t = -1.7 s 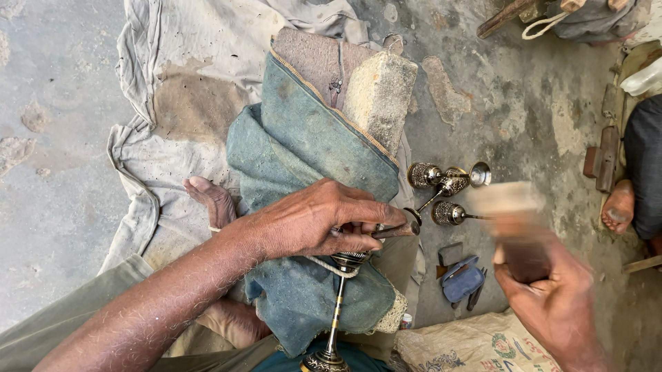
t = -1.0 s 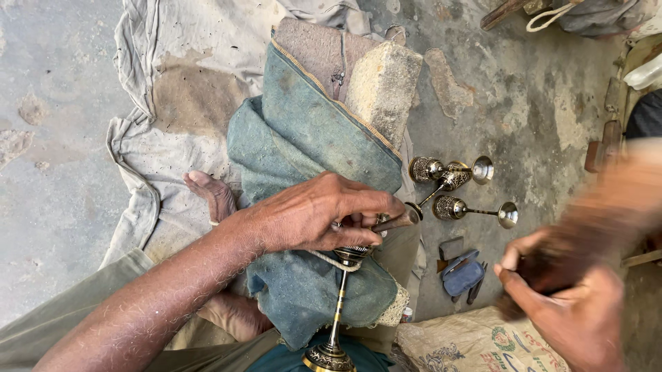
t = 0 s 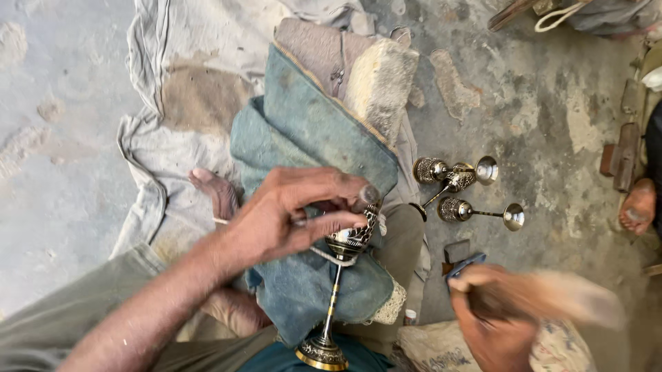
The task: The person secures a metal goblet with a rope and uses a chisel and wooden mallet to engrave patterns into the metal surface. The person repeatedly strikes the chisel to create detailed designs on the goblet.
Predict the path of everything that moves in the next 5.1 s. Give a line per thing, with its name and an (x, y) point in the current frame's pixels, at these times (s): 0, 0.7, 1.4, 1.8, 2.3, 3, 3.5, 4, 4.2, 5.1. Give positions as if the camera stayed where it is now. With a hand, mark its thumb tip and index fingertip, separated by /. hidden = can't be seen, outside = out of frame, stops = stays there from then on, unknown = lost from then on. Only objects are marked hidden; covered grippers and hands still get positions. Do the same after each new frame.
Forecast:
wooden mallet: (543, 298) (482, 114) (437, 148) (438, 138) (424, 118) (508, 108) (574, 121) (580, 181) (556, 132) (435, 172)
metal chisel: (362, 200) (336, 172) (345, 180) (346, 175) (345, 176) (346, 181) (355, 175) (342, 181) (346, 183) (356, 184)
left hand: (362, 229)/(371, 200) (355, 197)/(333, 170) (357, 200)/(345, 168) (356, 202)/(346, 163) (354, 203)/(346, 161) (356, 206)/(343, 180) (360, 204)/(350, 169) (352, 208)/(331, 188) (356, 210)/(341, 177) (359, 210)/(356, 170)
right hand: (448, 280)/(457, 274) (510, 180)/(522, 118) (490, 161)/(476, 113) (477, 170)/(467, 112) (468, 168)/(457, 127) (494, 186)/(506, 128) (505, 162)/(525, 117) (538, 188)/(553, 151) (497, 201)/(508, 171) (489, 201)/(483, 171)

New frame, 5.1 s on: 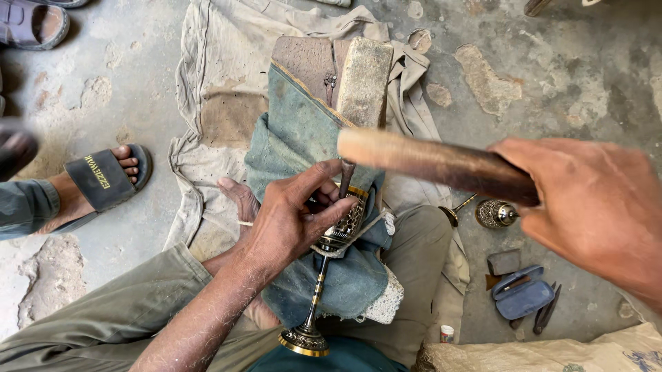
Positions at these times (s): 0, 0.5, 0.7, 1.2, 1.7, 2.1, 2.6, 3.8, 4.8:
wooden mallet: (445, 165) (450, 141) (449, 145) (464, 153) (509, 116) (445, 138) (436, 139) (520, 114) (500, 146)
metal chisel: (345, 181) (349, 182) (350, 181) (354, 182) (353, 182) (344, 180) (349, 153) (378, 162) (382, 165)
left hand: (351, 206)/(344, 167) (353, 206)/(348, 164) (353, 206)/(350, 167) (353, 207)/(352, 169) (354, 212)/(352, 177) (351, 198)/(351, 161) (349, 176)/(350, 146) (379, 188)/(381, 151) (381, 189)/(387, 151)
right hand: (511, 193)/(500, 160) (510, 197)/(504, 158) (506, 200)/(500, 167) (513, 197)/(506, 166) (528, 207)/(524, 165) (508, 189)/(498, 148) (507, 193)/(493, 152) (551, 185)/(547, 144) (549, 195)/(540, 166)

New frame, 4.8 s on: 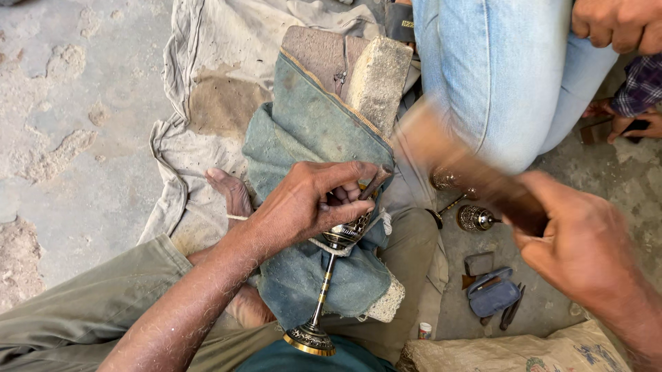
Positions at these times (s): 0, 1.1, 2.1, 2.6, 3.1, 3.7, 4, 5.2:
wooden mallet: (474, 174) (523, 165) (517, 217) (468, 169) (505, 153) (501, 220) (541, 186) (421, 108)
metal chisel: (371, 186) (372, 192) (394, 214) (355, 171) (384, 187) (345, 162) (333, 159) (334, 162)
left hand: (369, 210)/(378, 172) (369, 218)/(379, 180) (384, 232)/(408, 204) (366, 199)/(347, 176) (378, 213)/(380, 179) (356, 193)/(347, 158) (350, 187)/(332, 173) (350, 187)/(334, 156)
right hand: (513, 222)/(507, 196) (520, 231)/(520, 200) (484, 263)/(491, 242) (514, 213)/(519, 185) (505, 222)/(507, 197) (457, 260)/(467, 241) (480, 262)/(493, 227) (498, 162)/(461, 109)

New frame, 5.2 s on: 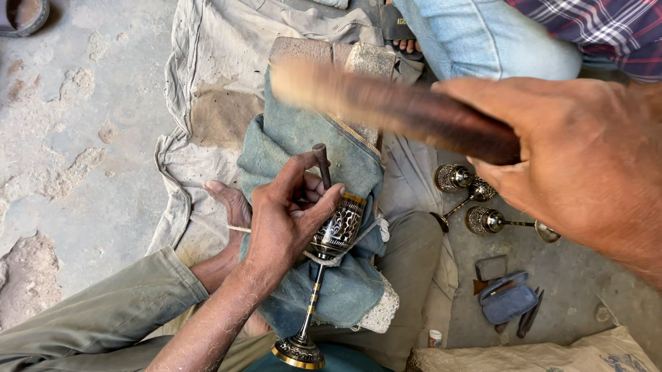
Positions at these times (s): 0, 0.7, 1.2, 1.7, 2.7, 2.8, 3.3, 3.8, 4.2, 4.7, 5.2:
wooden mallet: (403, 112) (432, 143) (419, 98) (429, 135) (308, 350) (301, 365) (298, 355) (546, 281) (547, 293) (525, 319) (568, 317)
metal chisel: (324, 168) (332, 172) (331, 168) (329, 172) (279, 258) (268, 253) (275, 245) (391, 197) (405, 217) (409, 236) (412, 228)
left hand: (340, 192)/(324, 162) (344, 192)/(330, 159) (343, 191)/(331, 158) (342, 192)/(324, 173) (306, 264)/(291, 250) (293, 257)/(278, 245) (308, 248)/(293, 234) (380, 224)/(411, 184) (383, 235)/(429, 208) (385, 247)/(430, 237) (388, 241)/(437, 218)
right hand: (484, 165)/(443, 111) (478, 147)/(455, 110) (482, 146)/(453, 107) (476, 140)/(465, 90) (321, 330)/(331, 312) (318, 342)/(326, 326) (343, 349)/(347, 321) (460, 330)/(481, 302) (477, 325)/(501, 303) (507, 336)/(521, 334) (516, 352)/(542, 336)

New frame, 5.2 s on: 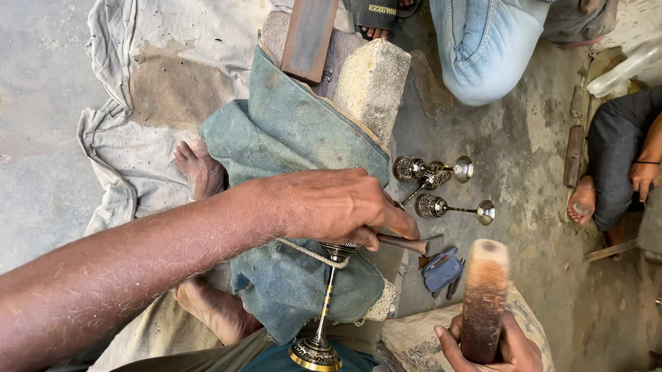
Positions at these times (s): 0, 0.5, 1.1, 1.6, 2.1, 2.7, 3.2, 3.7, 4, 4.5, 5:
wooden mallet: (484, 300) (570, 326) (470, 298) (488, 301) (543, 314) (517, 308) (431, 270) (466, 210) (459, 190) (426, 210) (461, 192)
metal chisel: (400, 243) (401, 247) (400, 249) (397, 252) (398, 254) (397, 253) (377, 209) stops
left hand: (377, 256)/(423, 233) (373, 265)/(423, 245) (374, 263)/(421, 243) (372, 268)/(420, 249) (371, 268)/(416, 249) (376, 268)/(421, 251) (365, 234)/(382, 198) (364, 230)/(381, 196) (365, 230)/(382, 192) (365, 233)/(383, 192) (367, 232)/(388, 193)
right hand: (447, 331)/(466, 316) (459, 332)/(476, 314) (464, 330)/(480, 323) (460, 323)/(480, 318) (454, 322)/(474, 312) (454, 321)/(472, 316) (416, 300)/(421, 277) (445, 253)/(454, 229) (449, 245)/(458, 215) stops

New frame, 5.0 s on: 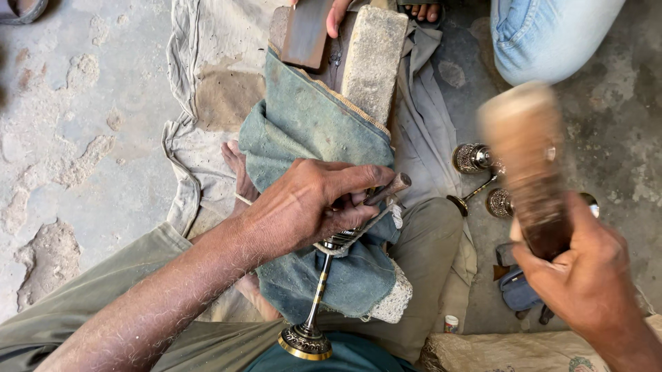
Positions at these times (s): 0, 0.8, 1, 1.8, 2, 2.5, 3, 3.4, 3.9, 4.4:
wooden mallet: (533, 170) (530, 183) (616, 257) (540, 202) (535, 205) (499, 221) (567, 211) (569, 243) (661, 302) (516, 268)
metal chisel: (386, 191) (385, 195) (381, 193) (380, 198) (381, 200) (382, 205) (384, 209) (380, 209) (378, 210) (378, 218)
left hand: (373, 217)/(395, 175) (371, 219)/(392, 179) (369, 222)/(389, 179) (368, 223)/(396, 186) (368, 224)/(398, 188) (368, 228)/(397, 193) (367, 229)/(397, 197) (366, 230)/(399, 198) (363, 234)/(392, 201) (361, 239)/(398, 206)
right hand: (519, 242)/(533, 205) (532, 249)/(542, 214) (533, 252)/(556, 229) (517, 258)/(530, 229) (516, 264)/(528, 231) (528, 266)/(539, 228) (534, 263)/(547, 225) (543, 272)/(570, 241) (535, 296)/(559, 278) (518, 313)/(538, 287)

